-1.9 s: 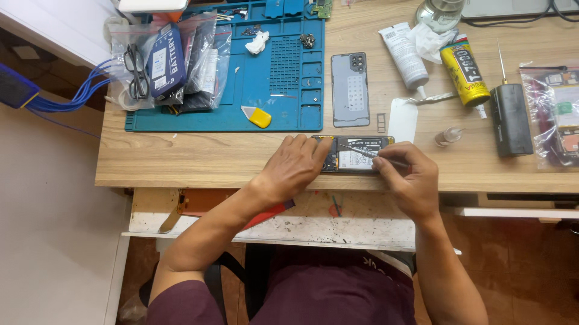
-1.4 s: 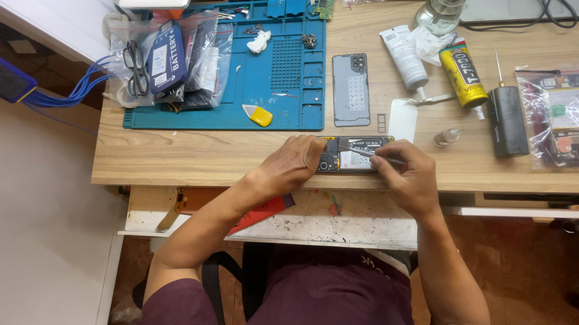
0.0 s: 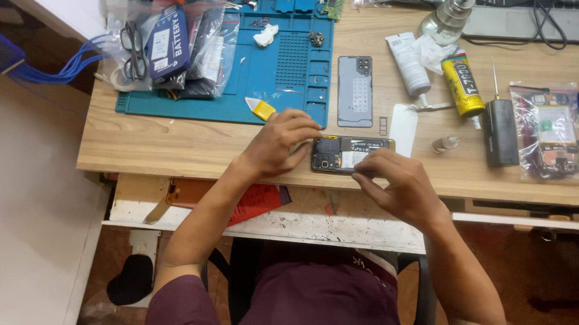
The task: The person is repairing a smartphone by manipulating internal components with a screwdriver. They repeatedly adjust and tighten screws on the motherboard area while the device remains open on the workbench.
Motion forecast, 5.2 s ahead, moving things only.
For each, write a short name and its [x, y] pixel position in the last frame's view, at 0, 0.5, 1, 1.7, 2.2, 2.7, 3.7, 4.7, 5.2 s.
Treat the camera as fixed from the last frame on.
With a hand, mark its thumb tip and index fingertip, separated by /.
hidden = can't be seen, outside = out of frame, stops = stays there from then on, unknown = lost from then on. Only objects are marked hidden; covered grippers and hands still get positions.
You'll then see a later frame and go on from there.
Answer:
thin gray precision screwdriver: [364, 172] [338, 171] hidden hidden hidden hidden hidden [358, 160] [373, 157]
left hand: [310, 142]/[323, 134] [306, 165]/[314, 147] [307, 165]/[311, 151] [307, 166]/[310, 153] [308, 166]/[309, 153] [307, 165]/[308, 154] [308, 165]/[314, 148] [313, 168]/[312, 168] [313, 171]/[315, 160]
right hand: [355, 174]/[355, 169] [334, 171]/[335, 167] [313, 159]/[306, 157] [321, 153]/[305, 139] [320, 161]/[300, 143] [322, 165]/[302, 148] [323, 167]/[321, 147] [358, 166]/[355, 157] [373, 163]/[372, 153]

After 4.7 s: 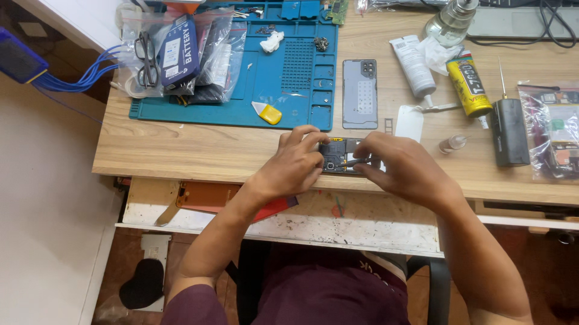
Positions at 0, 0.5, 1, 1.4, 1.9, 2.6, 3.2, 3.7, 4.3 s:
thin gray precision screwdriver: [361, 161] [376, 158] [375, 160] [348, 167] hidden hidden hidden hidden hidden
left hand: [317, 170]/[316, 170] [318, 173]/[320, 162] [310, 156]/[316, 156] [303, 155]/[299, 154] [307, 165]/[317, 164] [307, 167]/[317, 165] [309, 169]/[318, 169] [355, 97]/[376, 78] [320, 173]/[331, 140]
right hand: [361, 166]/[358, 158] [376, 164]/[375, 154] [373, 166]/[373, 157] [342, 169]/[344, 163] [333, 162]/[339, 162] [334, 166]/[331, 168] [324, 169]/[311, 148] [336, 171]/[330, 164] [336, 162]/[327, 148]

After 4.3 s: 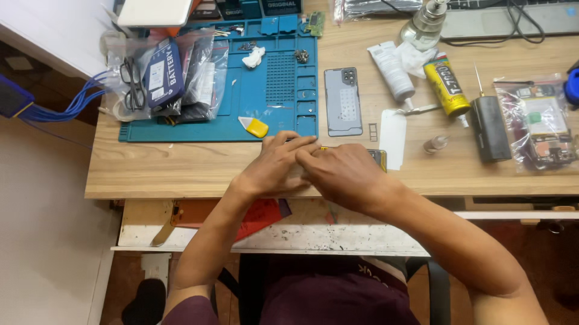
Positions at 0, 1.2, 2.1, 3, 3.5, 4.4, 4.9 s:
thin gray precision screwdriver: hidden hidden [325, 172] [346, 167] hidden hidden hidden
left hand: [310, 183]/[318, 150] [315, 183]/[310, 156] [315, 182]/[309, 163] [314, 181]/[313, 177] [314, 178]/[313, 174] [311, 172]/[313, 167] [311, 177]/[310, 175]
right hand: [323, 172]/[313, 159] [318, 172]/[306, 158] [320, 182]/[316, 156] [349, 171]/[348, 167] [346, 176]/[345, 170] [343, 172]/[346, 169] [341, 173]/[343, 171]

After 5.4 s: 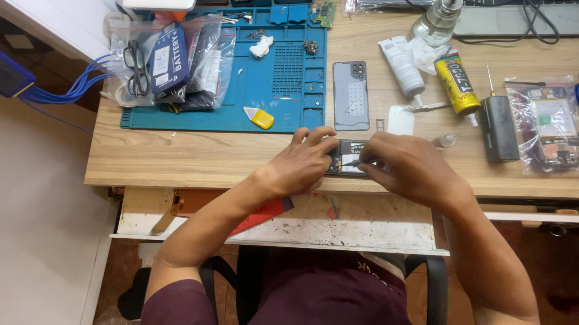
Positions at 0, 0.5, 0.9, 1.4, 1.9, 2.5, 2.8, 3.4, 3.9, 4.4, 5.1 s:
thin gray precision screwdriver: [364, 162] [375, 162] [381, 160] [391, 161] [381, 160] [389, 160] [390, 161] [400, 161] [419, 163] [416, 162] [408, 158]
left hand: [316, 171]/[316, 166] [315, 170]/[319, 161] [343, 112]/[341, 114] [328, 144]/[331, 144] [323, 170]/[325, 169] [324, 168]/[325, 165] [323, 173]/[327, 165] [344, 112]/[343, 113] [343, 131]/[346, 118] [357, 176]/[362, 148] [357, 178]/[362, 148]
right hand: [365, 167]/[365, 160] [372, 166]/[369, 158] [380, 165]/[379, 157] [393, 165]/[393, 157] [386, 163]/[387, 155] [393, 163]/[394, 156] [393, 164]/[396, 156] [405, 163]/[409, 156] [421, 168]/[428, 162] [416, 164]/[418, 161] [400, 147]/[395, 138]

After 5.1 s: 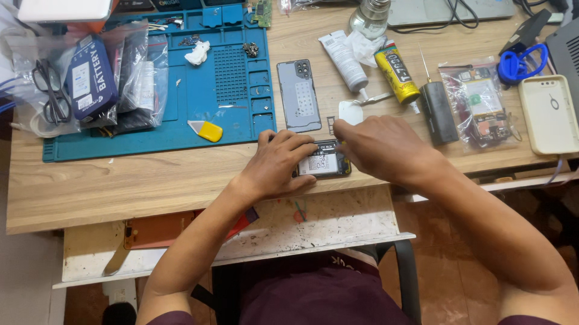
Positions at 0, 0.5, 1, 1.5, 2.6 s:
left hand: [314, 180]/[314, 150] [313, 180]/[315, 151] [315, 179]/[315, 150] [314, 179]/[317, 148] [321, 176]/[325, 143]
right hand: [349, 145]/[344, 136] [355, 156]/[339, 136] [358, 158]/[347, 133] [349, 156]/[351, 136] [354, 162]/[357, 137]

